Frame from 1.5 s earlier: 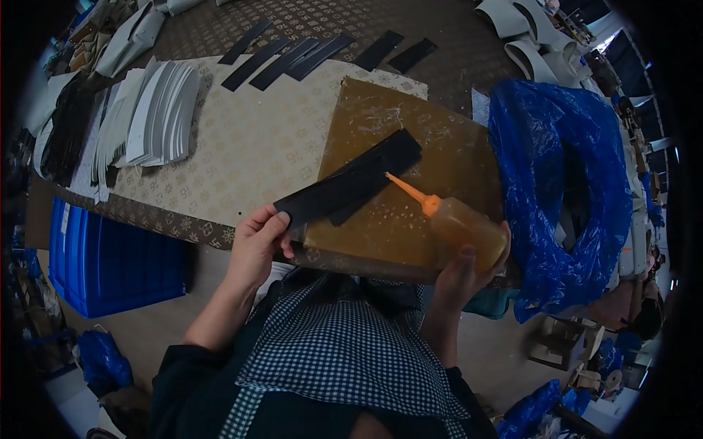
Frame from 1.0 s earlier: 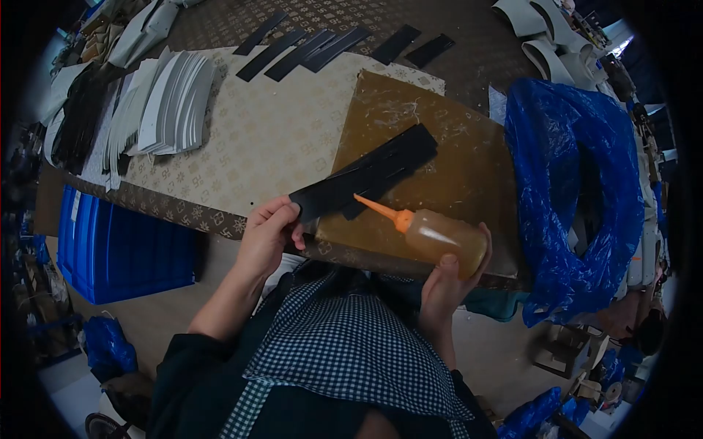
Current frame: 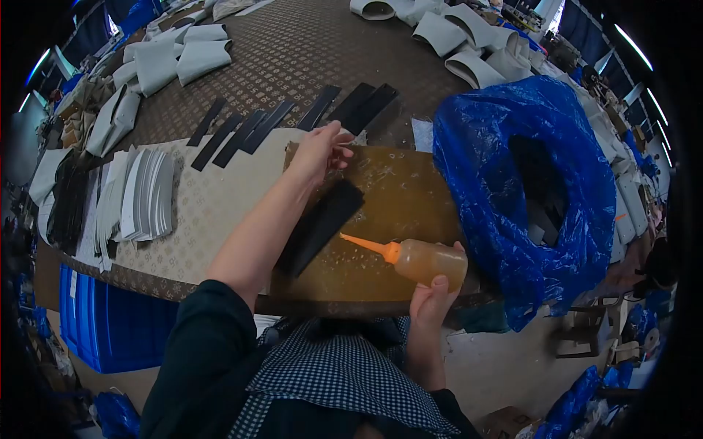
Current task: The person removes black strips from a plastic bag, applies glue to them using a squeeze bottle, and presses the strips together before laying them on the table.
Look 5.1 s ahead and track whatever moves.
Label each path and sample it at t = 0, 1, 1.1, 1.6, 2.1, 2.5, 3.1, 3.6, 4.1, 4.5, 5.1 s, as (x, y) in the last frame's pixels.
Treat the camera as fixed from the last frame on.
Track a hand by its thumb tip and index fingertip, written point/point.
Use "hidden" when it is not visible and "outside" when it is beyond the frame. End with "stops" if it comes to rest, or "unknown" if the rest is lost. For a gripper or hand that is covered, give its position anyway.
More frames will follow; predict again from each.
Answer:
glue squeeze bottle with orange nozzle: (426, 262) (421, 260) (420, 259) (419, 258) (385, 236) (352, 259) (403, 258) (366, 276) (403, 270) (449, 257) (446, 257)
black strip: (351, 109) (372, 117) stops
black strip: (321, 227) (303, 232) (303, 232) (300, 233) (296, 238) (298, 240) (294, 244) (297, 247) (291, 219) (377, 131) (394, 135)
left hand: (338, 127)/(343, 134) (257, 260)/(254, 254) (255, 261)/(251, 260) (240, 262)/(244, 265) (246, 275)/(249, 273) (248, 278)/(252, 283) (242, 271)/(246, 279) (243, 272)/(246, 283) (244, 248)/(244, 262) (352, 150)/(356, 158) (258, 242)/(252, 243)
right hand: (441, 278)/(458, 245) (435, 276)/(454, 244) (433, 275)/(454, 243) (431, 275)/(455, 244) (383, 250)/(429, 221) (351, 271)/(393, 237) (406, 270)/(446, 244) (369, 286)/(405, 255) (413, 287)/(438, 244) (467, 273)/(476, 243) (462, 271)/(473, 242)

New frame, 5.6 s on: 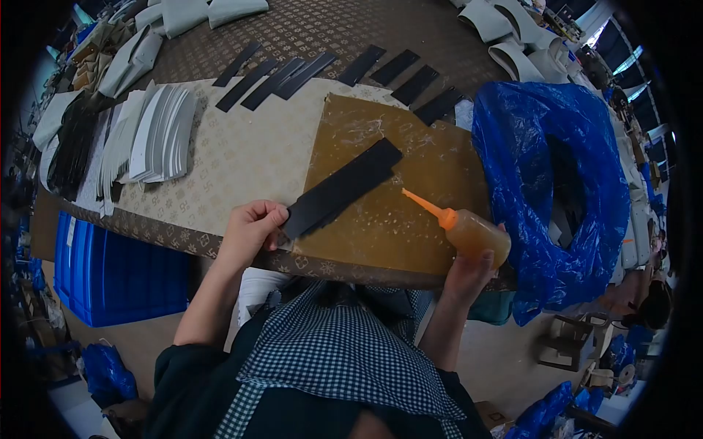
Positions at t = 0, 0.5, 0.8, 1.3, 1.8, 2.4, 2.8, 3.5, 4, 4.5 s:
glue squeeze bottle with orange nozzle: (475, 236) (448, 223) (438, 214) (423, 214) (359, 246) (432, 231) (373, 263) (444, 232) stops
black strip: (339, 190) (316, 204) (319, 211) (313, 216) (316, 213) (317, 214) (322, 210) (300, 55) (318, 40) (318, 40)
left hand: (286, 211)/(285, 212) (275, 232)/(281, 222) (269, 237)/(276, 239) (274, 243)/(278, 239) (274, 242)/(273, 247) (266, 234)/(267, 247) (271, 236)/(270, 250) (277, 70)/(275, 78) (274, 66)/(276, 68) (294, 201)/(287, 204)
right hand: (491, 252)/(501, 227) (459, 240)/(487, 213) (446, 228)/(484, 205) (422, 225)/(469, 203) (367, 258)/(399, 218) (437, 240)/(476, 221) (385, 273)/(410, 233) (459, 249)/(477, 219) stops

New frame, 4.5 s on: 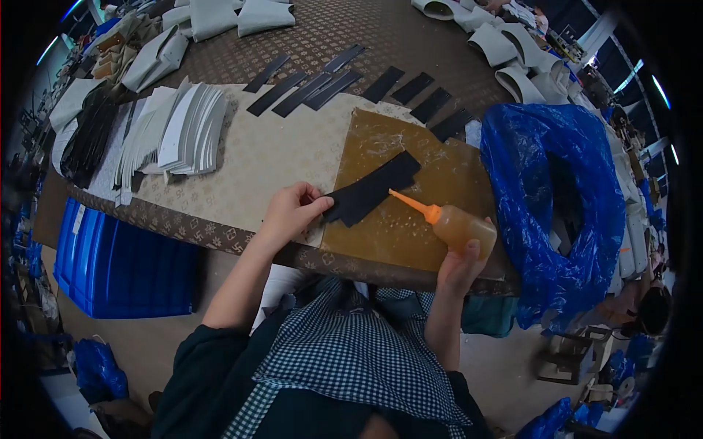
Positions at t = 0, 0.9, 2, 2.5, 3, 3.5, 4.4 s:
glue squeeze bottle with orange nozzle: (461, 229) (459, 214) (457, 225) (422, 237) (449, 233) (480, 228) (481, 228)
black strip: (368, 188) (352, 205) (347, 205) (350, 207) (343, 197) (360, 109) (380, 61)
left hand: (326, 200)/(318, 204) (313, 221)/(313, 216) (301, 217)/(302, 219) (300, 218)/(303, 220) (297, 211)/(295, 210) (319, 117)/(318, 118) (300, 149)/(302, 156)
right hand: (474, 241)/(489, 220) (463, 223)/(495, 209) (462, 233)/(493, 220) (429, 246)/(458, 223) (464, 244)/(478, 218) (497, 239)/(503, 221) (498, 239)/(502, 218)

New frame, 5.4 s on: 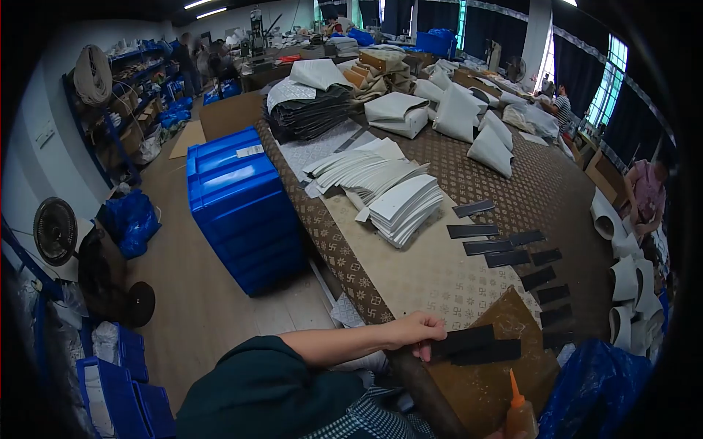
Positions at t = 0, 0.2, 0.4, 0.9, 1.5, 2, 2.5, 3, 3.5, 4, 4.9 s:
glue squeeze bottle with orange nozzle: hidden hidden hidden (521, 403) (514, 396) (482, 388) (514, 409) (473, 404) (530, 428) (530, 437) (528, 435)
black strip: (462, 340) (463, 344) (469, 355) (467, 345) (463, 349) (464, 352) (467, 350) (469, 352) (508, 330) (583, 316) (586, 318)
left hand: (446, 334)/(437, 340) (444, 339)/(438, 343) (442, 345)/(438, 350) (441, 343)/(443, 343) (435, 346)/(435, 348) (433, 345)/(430, 348) (437, 337)/(432, 345) (436, 341)/(427, 348) (479, 320)/(474, 325) (574, 314)/(571, 317) (456, 325)/(449, 323)

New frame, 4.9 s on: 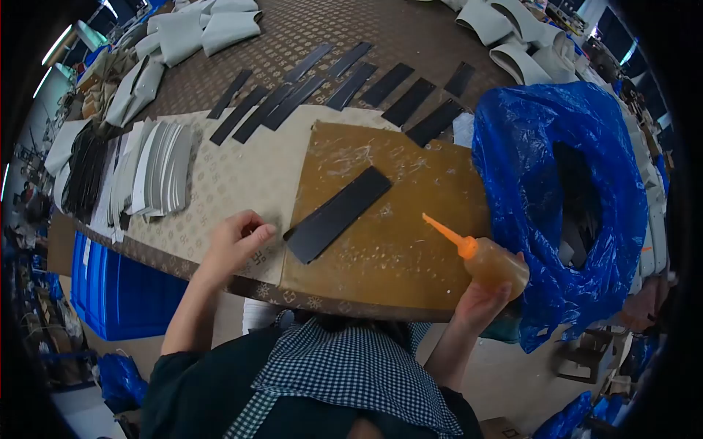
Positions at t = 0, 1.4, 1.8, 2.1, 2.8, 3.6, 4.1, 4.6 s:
glue squeeze bottle with orange nozzle: (493, 264) hidden hidden hidden (445, 263) (458, 264) hidden hidden
black strip: (338, 214) (334, 214) (315, 231) (315, 238) (308, 233) (285, 211) (298, 247) (297, 246)
left hand: (268, 230)/(263, 232) (295, 227)/(287, 228) (267, 236)/(275, 245) (264, 263)/(269, 263) (260, 257)/(264, 265) (247, 255)/(246, 255) (247, 254)/(247, 257) (251, 260)/(248, 244)

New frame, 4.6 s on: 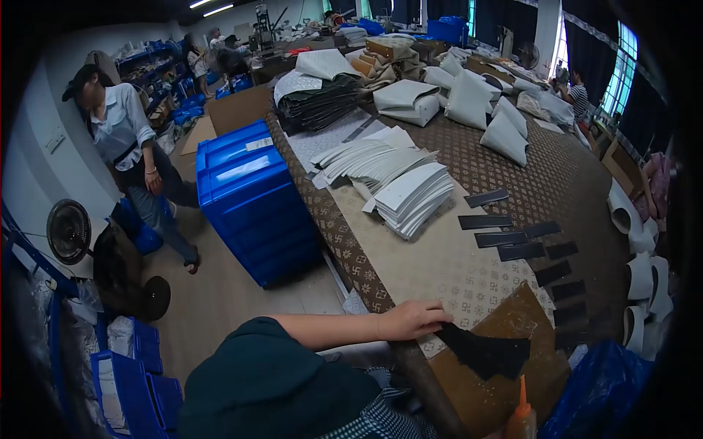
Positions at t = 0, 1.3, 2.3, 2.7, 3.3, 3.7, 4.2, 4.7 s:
glue squeeze bottle with orange nozzle: hidden (520, 430) (520, 430) (520, 430) (519, 430) (532, 417) (542, 395) (528, 397)
black strip: (466, 348) (471, 353) (480, 353) (484, 339) (485, 339) (479, 303) (487, 307) (511, 348)
left hand: (436, 329)/(450, 320) (436, 328)/(443, 323) (438, 326)/(441, 322) (441, 324)/(445, 318) (442, 321)/(447, 314) (444, 311)/(445, 306) (454, 316)/(462, 310) (522, 396)/(537, 375)

